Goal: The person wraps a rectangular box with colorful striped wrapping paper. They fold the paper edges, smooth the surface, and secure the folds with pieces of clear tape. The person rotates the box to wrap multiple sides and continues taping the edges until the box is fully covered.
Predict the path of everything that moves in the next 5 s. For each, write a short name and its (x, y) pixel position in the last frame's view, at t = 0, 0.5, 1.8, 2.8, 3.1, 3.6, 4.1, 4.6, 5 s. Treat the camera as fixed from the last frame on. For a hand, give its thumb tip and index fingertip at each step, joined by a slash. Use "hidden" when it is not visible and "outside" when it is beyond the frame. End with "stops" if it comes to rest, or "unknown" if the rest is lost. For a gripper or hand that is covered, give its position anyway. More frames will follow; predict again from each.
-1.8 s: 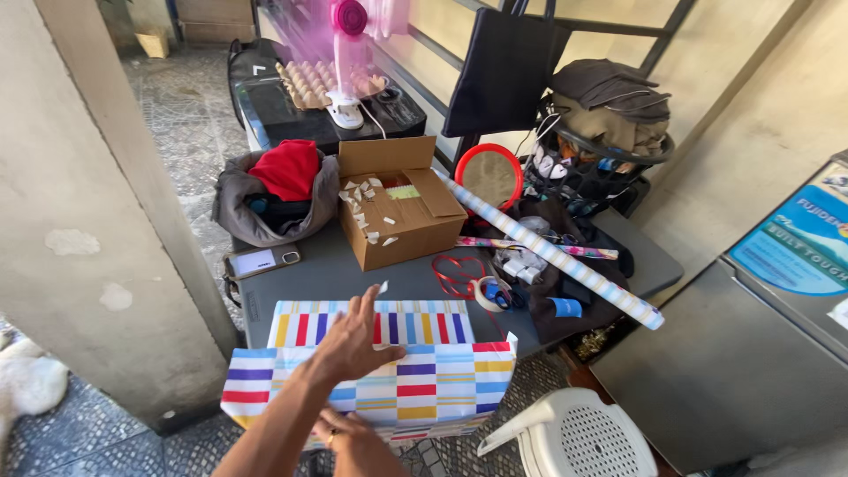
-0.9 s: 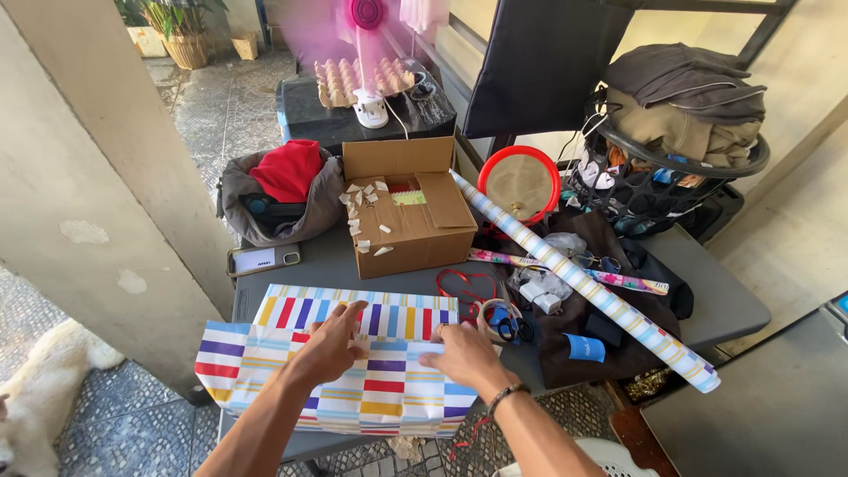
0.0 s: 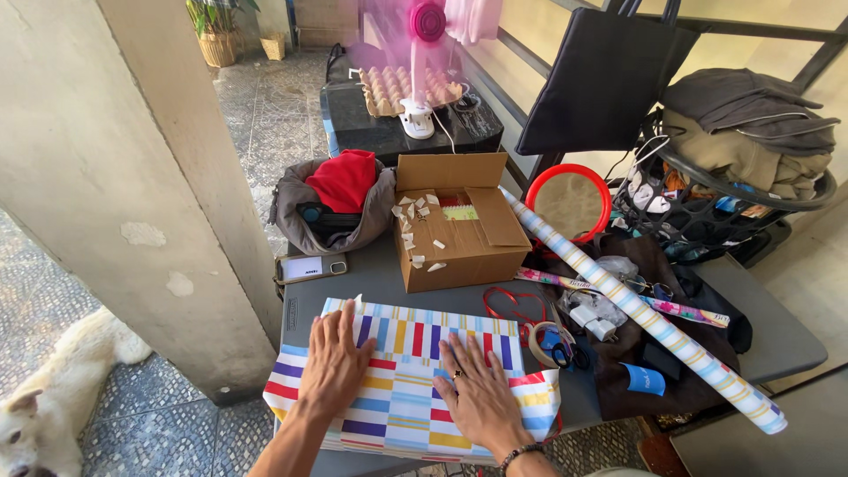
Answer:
box in colorful striped wrapping paper: (411, 378) (400, 366) (393, 381) (393, 381) (393, 381) (393, 381) (393, 381) (404, 379) (416, 388)
small piece of tape: (358, 301) (303, 291) (332, 329) (334, 318) (343, 317) (342, 325) (342, 325) (325, 302) (290, 314)
left hand: (372, 341)/(345, 300) (331, 320)/(291, 293) (357, 358)/(334, 329) (373, 358)/(344, 322) (376, 353)/(347, 319) (373, 354)/(349, 326) (376, 354)/(345, 325) (352, 367)/(307, 307) (328, 363)/(286, 316)
right hand: (436, 379)/(445, 341) (349, 396)/(351, 355) (374, 359)/(374, 357) (388, 352)/(391, 350) (385, 350)/(387, 347) (387, 356)/(389, 352) (389, 353)/(389, 352) (386, 352)/(389, 350) (349, 362)/(357, 357)

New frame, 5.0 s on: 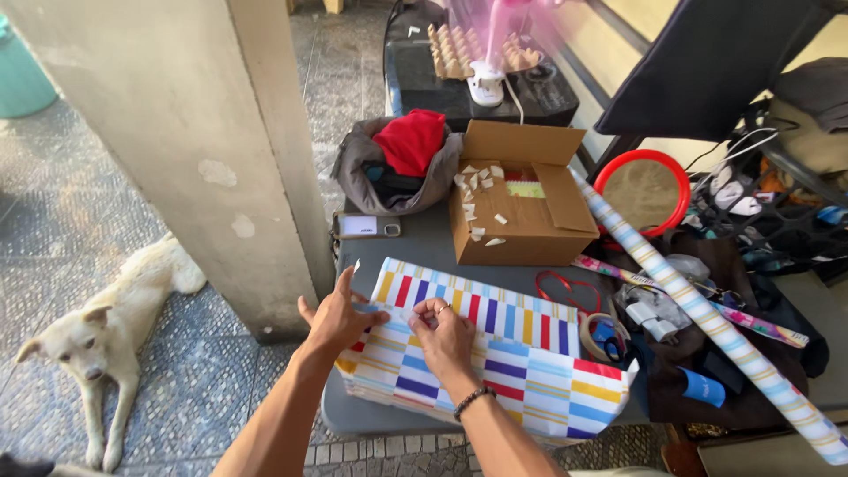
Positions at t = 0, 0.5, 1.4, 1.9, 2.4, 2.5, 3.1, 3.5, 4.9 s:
box in colorful striped wrapping paper: (480, 351) (461, 328) (452, 341) (453, 351) (439, 347) (442, 343) stops
small piece of tape: (356, 266) (363, 262) (350, 258) (368, 238) (419, 264) (430, 273) (467, 303) (430, 277) (421, 267)
left hand: (388, 318)/(351, 268) (373, 305)/(361, 269) (364, 301)/(345, 260) (376, 309)/(353, 232) (402, 313)/(406, 263) (422, 327)/(426, 278) (469, 347)/(468, 303) (424, 329)/(427, 277) (434, 329)/(416, 267)
right hand: (410, 319)/(417, 315) (380, 300)/(386, 297) (376, 301)/(399, 285) (404, 304)/(414, 296) (472, 325)/(487, 307) (477, 322)/(478, 315) (468, 340)/(468, 337) (459, 336)/(466, 338) (460, 320)/(470, 314)

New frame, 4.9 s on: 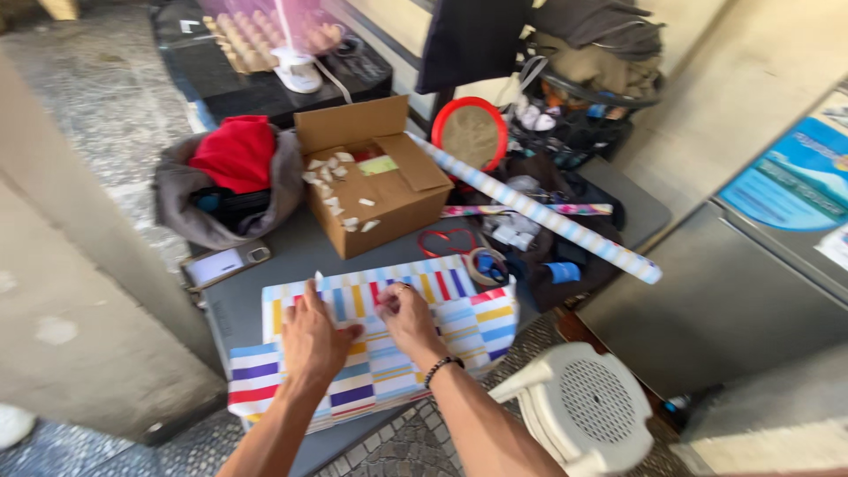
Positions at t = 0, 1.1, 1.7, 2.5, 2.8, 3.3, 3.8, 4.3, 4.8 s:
box in colorful striped wrapping paper: (374, 338) (366, 346) (367, 344) (375, 342) (370, 344) (369, 343) (371, 342) (381, 338) (391, 335)
small piece of tape: (318, 278) (434, 308) (427, 306) (414, 316) hidden hidden hidden hidden hidden
left hand: (357, 331)/(313, 281) (412, 318)/(402, 290) (435, 362)/(420, 324) (400, 350)/(404, 318) (402, 356)/(406, 323) (448, 356)/(432, 317) (482, 343)/(468, 308) (488, 348)/(475, 311) (499, 348)/(478, 302)
right hand: (377, 310)/(382, 300) (432, 306)/(431, 302) (432, 305)/(430, 304) (410, 315)/(413, 311) (417, 310)/(432, 300) (449, 301)/(447, 290) (507, 282)/(493, 294) (515, 289)/(510, 282) (495, 307)/(490, 310)

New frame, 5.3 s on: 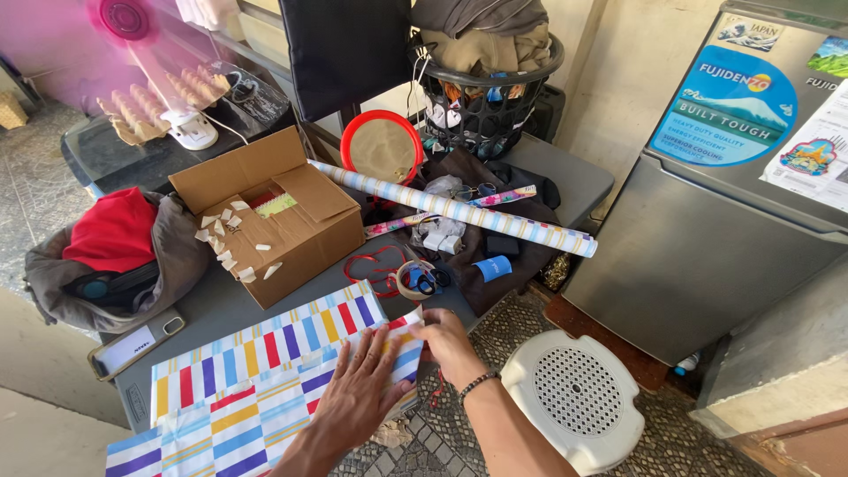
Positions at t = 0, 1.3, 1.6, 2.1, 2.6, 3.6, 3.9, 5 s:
box in colorful striped wrapping paper: (272, 394) (280, 388) (265, 396) (272, 391) (272, 392) (271, 385) (294, 368) (294, 368)
left hand: (410, 386)/(392, 335) (415, 391)/(410, 344) (398, 374)/(407, 345) (404, 383)/(416, 348) (414, 393)/(421, 360) (428, 347)/(421, 359) (361, 294)/(363, 284) (243, 274)/(240, 264)
right hand: (413, 327)/(417, 316) (422, 311)/(423, 320) (411, 312)/(423, 322) (413, 321)/(414, 327) (441, 323)/(436, 336) (429, 347)/(420, 337) (425, 310)/(419, 308) (267, 254)/(272, 248)

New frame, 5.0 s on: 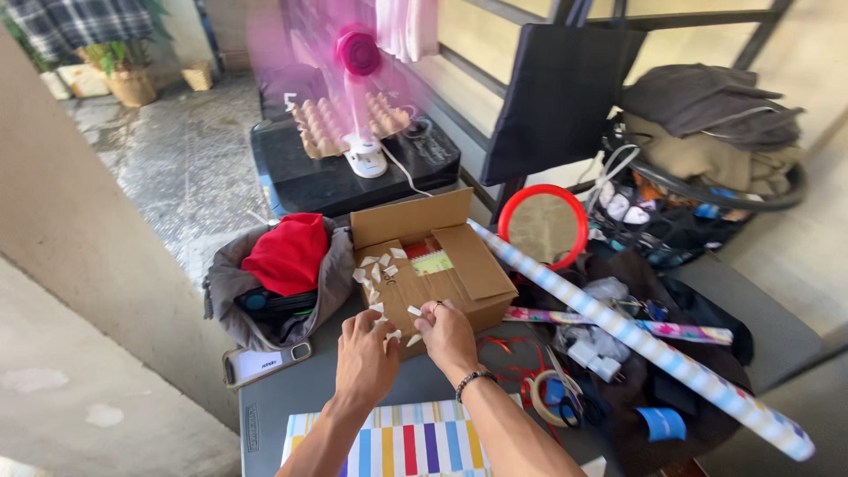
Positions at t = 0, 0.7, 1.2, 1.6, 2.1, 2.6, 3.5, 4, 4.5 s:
box in colorful striped wrapping paper: (404, 448) (404, 448) (404, 448) (404, 448) (404, 448) (404, 448) (404, 448) (404, 448) outside
small rectangular piece of tape: (415, 311) (430, 298) (445, 313) (449, 311) (447, 308) (464, 310) (495, 362) (544, 417) (555, 438)
small tapered piece of tape: (413, 339) (413, 339) (422, 339) (429, 348) (429, 356) (441, 352) (469, 401) (520, 464) outside
small square piece of tape: (394, 337) (394, 337) (394, 337) (394, 337) (394, 337) (393, 338) (431, 360) (493, 410) (483, 436)
left hand: (394, 342)/(393, 329) (396, 333)/(396, 333) (415, 349)/(413, 355) (430, 359)/(427, 356) (421, 366)/(421, 364) (396, 342)/(389, 356) (460, 401)/(432, 370) (517, 473)/(477, 414) outside/(462, 434)
right hand: (418, 322)/(423, 315) (436, 296)/(430, 306) (441, 328)/(443, 315) (429, 339)/(451, 313) (429, 348)/(451, 308) (442, 337)/(466, 309) (471, 388)/(496, 348) (525, 461)/(531, 399) outside/(547, 417)

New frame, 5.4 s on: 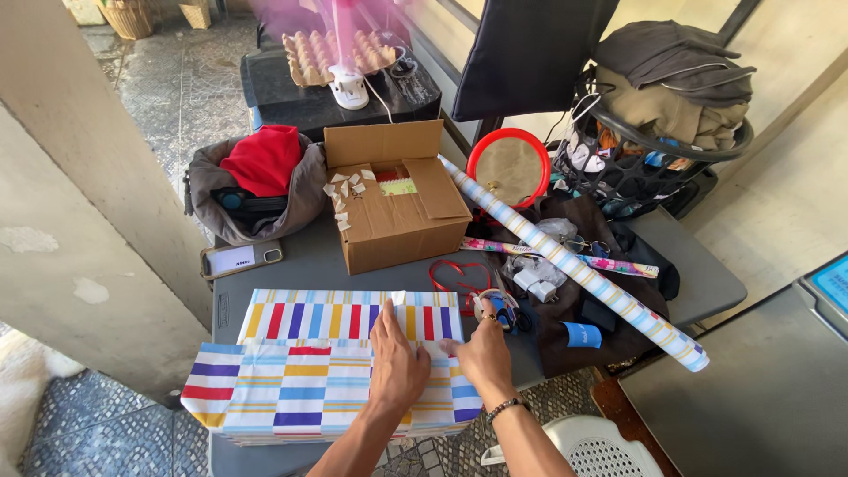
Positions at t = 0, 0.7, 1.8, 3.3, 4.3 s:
box in colorful striped wrapping paper: (344, 364) (327, 366) (299, 346) (307, 336) (294, 336)
small rectangular piece of tape: hidden (521, 356) (497, 387) hidden hidden
small square piece of tape: (398, 297) (437, 302) (527, 393) (521, 390) (517, 356)
left hand: (423, 352)/(383, 302) (463, 357)/(423, 304) (477, 457)/(507, 372) (466, 462)/(503, 370) (498, 423)/(500, 343)
right hand: (439, 343)/(488, 299) (478, 370)/(514, 353) (486, 392)/(491, 387) (455, 404)/(460, 413) (510, 357)/(496, 353)

